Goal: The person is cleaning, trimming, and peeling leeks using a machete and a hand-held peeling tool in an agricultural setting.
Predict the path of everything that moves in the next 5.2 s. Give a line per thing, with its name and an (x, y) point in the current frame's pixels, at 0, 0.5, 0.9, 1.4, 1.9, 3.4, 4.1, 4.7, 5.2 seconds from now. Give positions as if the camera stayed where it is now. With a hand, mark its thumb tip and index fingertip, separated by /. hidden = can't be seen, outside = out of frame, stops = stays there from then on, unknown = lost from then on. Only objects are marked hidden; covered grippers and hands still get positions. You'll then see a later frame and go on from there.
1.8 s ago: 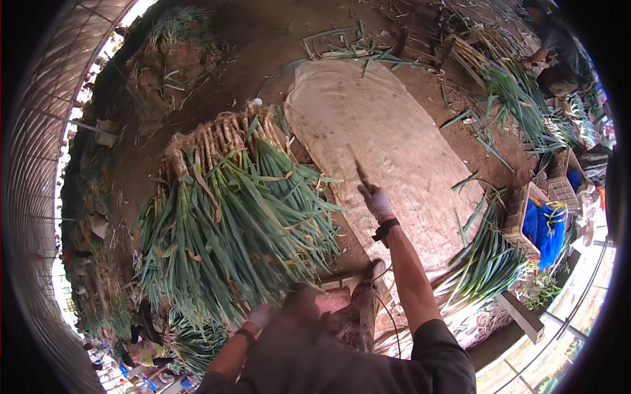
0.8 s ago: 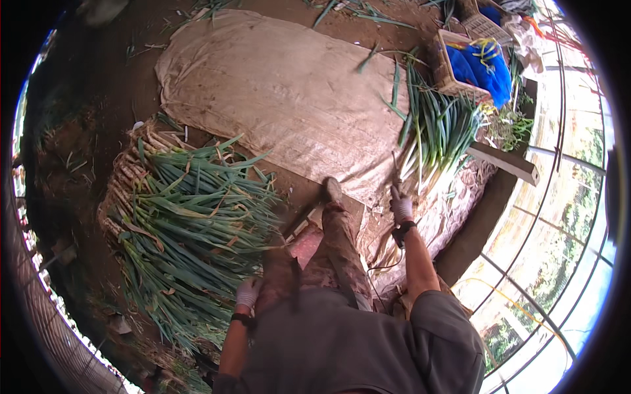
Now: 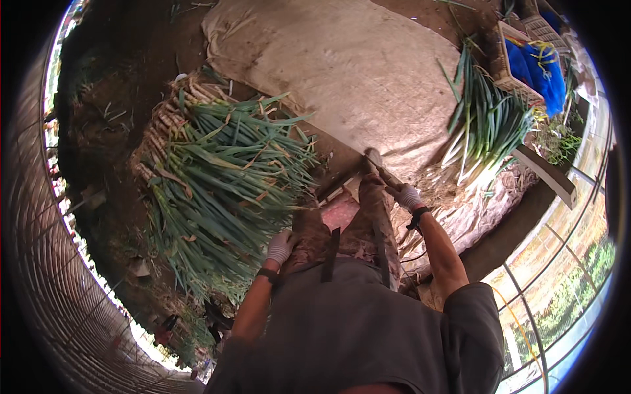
air peeling gun with thin nozzle: (389, 179) (333, 153) (311, 120) (400, 122) (330, 114) (327, 50) (284, 4) (287, 18) (317, 28)
beige woven tarp: (345, 74) (345, 74) (345, 74) (345, 74) (345, 74) (345, 74) (345, 74) (345, 74) (333, 58)
left hand: (297, 236)/(293, 236) (299, 238)/(295, 239) (298, 240)/(295, 242) (303, 236)/(299, 238) (297, 227)/(293, 229) (226, 212)/(228, 218) (92, 198)/(94, 197) (238, 41)/(242, 44) (262, 78)/(256, 87)
right hand: (385, 189)/(395, 192) (332, 161)/(342, 163) (308, 130)/(317, 132) (397, 129)/(403, 139) (333, 128)/(338, 131) (329, 64)/(342, 71) (285, 14)/(299, 18) (280, 26)/(292, 24) (306, 41)/(316, 43)

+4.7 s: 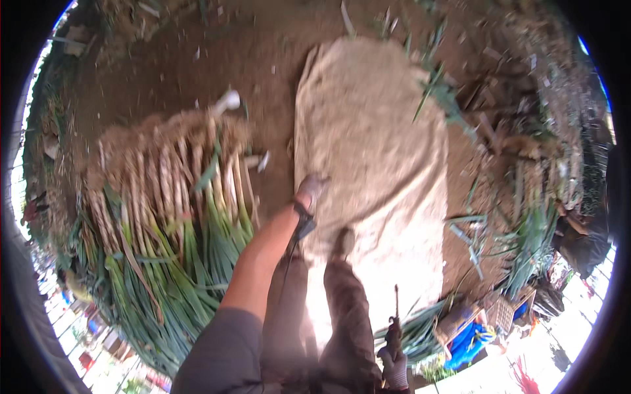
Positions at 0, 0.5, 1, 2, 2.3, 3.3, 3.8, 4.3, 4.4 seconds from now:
air peeling gun with thin nozzle: (394, 333) (393, 306) (383, 294) (371, 283) (364, 263) (414, 255) (399, 316) (345, 375) (341, 374)
beige woven tarp: (373, 172) (356, 188) (361, 177) (362, 182) (361, 188) stops
left hand: (329, 180)/(327, 183) (296, 184)/(281, 182) (300, 173)/(309, 167) (296, 159)/(287, 144) (330, 262)/(326, 246) (295, 361)/(290, 346) (265, 372)/(264, 360) (248, 384)/(247, 377) (246, 384)/(247, 378)
right hand: (383, 357)/(389, 339) (375, 313)/(377, 305) (377, 302)/(379, 294) (367, 296)/(370, 282) (362, 273)/(367, 279) (408, 265)/(409, 270) (389, 327)/(389, 327) (339, 383)/(341, 385) (336, 383)/(338, 383)

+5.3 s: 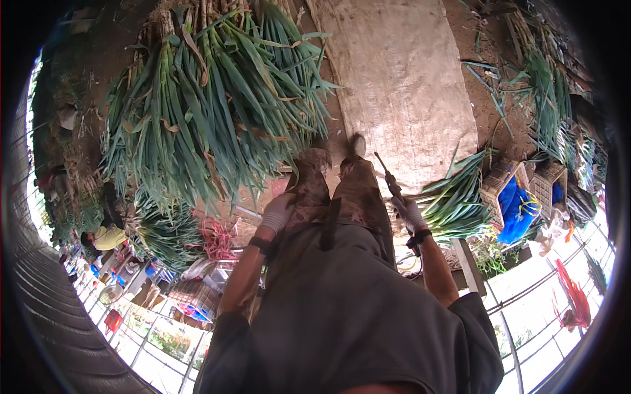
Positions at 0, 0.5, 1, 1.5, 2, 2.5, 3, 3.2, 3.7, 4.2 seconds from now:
air peeling gun with thin nozzle: (393, 185) (403, 195) (391, 150) (437, 132) (412, 139) (387, 116) (350, 136) (334, 152) (317, 183) (195, 47)
left hand: (294, 204)/(295, 196) (287, 203)/(288, 198) (300, 209)/(299, 201) (306, 200)/(304, 194) (305, 199)/(303, 187) (291, 201)/(282, 187) (249, 188)/(252, 165) (199, 196)/(198, 180) (170, 275)/(170, 277) (141, 102)/(141, 100)
right hand: (392, 198)/(393, 204) (404, 204)/(404, 214) (391, 164)/(394, 165) (433, 138)/(434, 152) (408, 146)/(411, 159) (384, 134)/(380, 132) (344, 169)/(348, 152) (325, 183)/(332, 168) (307, 208)/(322, 198) (192, 75)/(202, 50)

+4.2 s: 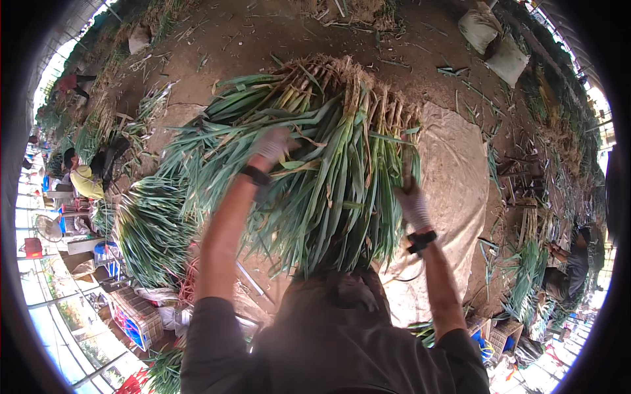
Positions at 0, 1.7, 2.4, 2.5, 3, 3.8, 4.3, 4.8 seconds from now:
air peeling gun with thin nozzle: (407, 169) (356, 201) (372, 166) (358, 162) (358, 158) (333, 207) (332, 207) (327, 180)
leek with long green leaves: hidden (310, 161) (274, 115) (286, 134) (284, 125) (308, 166) stops
left hand: (292, 143)/(289, 139) (317, 157)/(317, 154) (276, 123)/(274, 116) (284, 146)/(282, 134) (283, 144)/(277, 125) (305, 176)/(303, 171) stops
right hand: (393, 188)/(404, 173) (351, 212)/(357, 202) (369, 181)/(370, 179) (355, 183)/(360, 171) (357, 174)/(356, 167) (331, 224)/(342, 210) (328, 222)/(340, 207) (325, 194)/(336, 181)

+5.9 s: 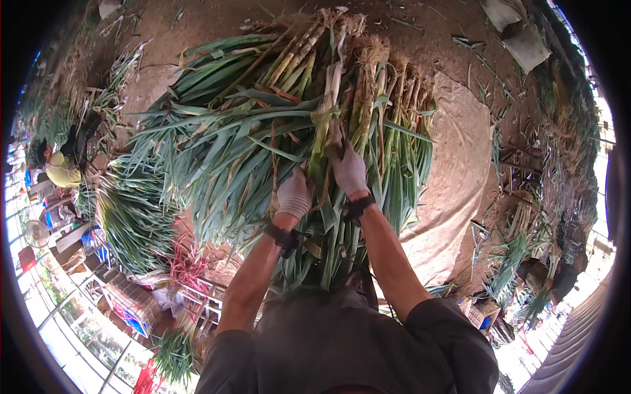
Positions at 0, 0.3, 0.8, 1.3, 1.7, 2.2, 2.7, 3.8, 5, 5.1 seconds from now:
air peeling gun with thin nozzle: (336, 134) (342, 123) (369, 89) (352, 185) (353, 223) (353, 188) (315, 126) (375, 216) (370, 228) (369, 224)
leek with long green leaves: (317, 163) (318, 165) (321, 158) (321, 152) (330, 159) (284, 181) (288, 177) (283, 146) stops
left hand: (311, 180)/(301, 174) (314, 182)/(303, 174) (322, 174)/(310, 167) (316, 175)/(306, 165) (315, 174)/(304, 168) (236, 199)/(226, 196) (264, 197)/(261, 185) (354, 183)/(350, 155) (356, 195)/(355, 170) (356, 195)/(354, 169)
right hand: (330, 146)/(346, 140) (335, 136)/(351, 133) (357, 98)/(373, 108) (344, 203)/(357, 190) (350, 238)/(363, 217) (348, 214)/(361, 194) (310, 142)/(319, 132) (370, 230)/(376, 218) (366, 245)/(383, 225) (367, 243)/(382, 221)

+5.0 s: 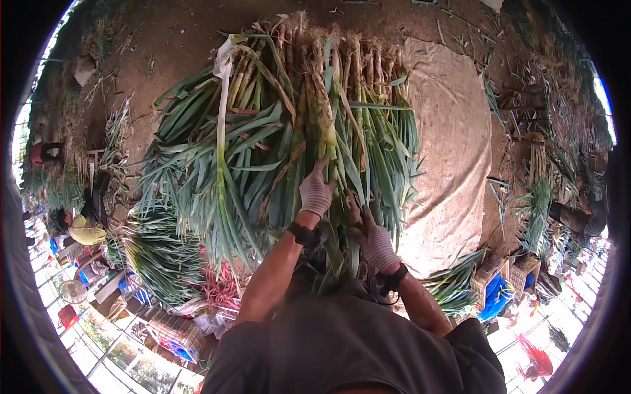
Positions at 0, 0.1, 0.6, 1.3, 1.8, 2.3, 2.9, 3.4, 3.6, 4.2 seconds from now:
air peeling gun with thin nozzle: (354, 212) (353, 209) (347, 168) (332, 105) (357, 215) (353, 190) (343, 174) (356, 182) (359, 183) (344, 206)
thick leek with long green leaves: (330, 158) (331, 158) (329, 155) (326, 154) (325, 165) (322, 162) (209, 158) stops
leek with long green leaves: hidden hidden hidden hidden hidden hidden (318, 134) (318, 136) (314, 133) (319, 156)
left hand: (334, 183)/(326, 160) (334, 184)/(325, 159) (333, 181)/(323, 157) (329, 182)/(316, 158) (317, 174)/(318, 156) (327, 173)/(314, 150) (209, 162)/(200, 139) (331, 161)/(320, 144) (319, 155)/(308, 146) (306, 177)/(309, 167)
right hand: (353, 230)/(368, 206) (354, 227)/(366, 203) (346, 185)/(360, 164) (327, 116)/(339, 110) (358, 229)/(369, 206) (351, 206)/(362, 182) (340, 191)/(353, 172) (349, 200)/(364, 179) (355, 201)/(367, 180) (341, 226)/(354, 199)

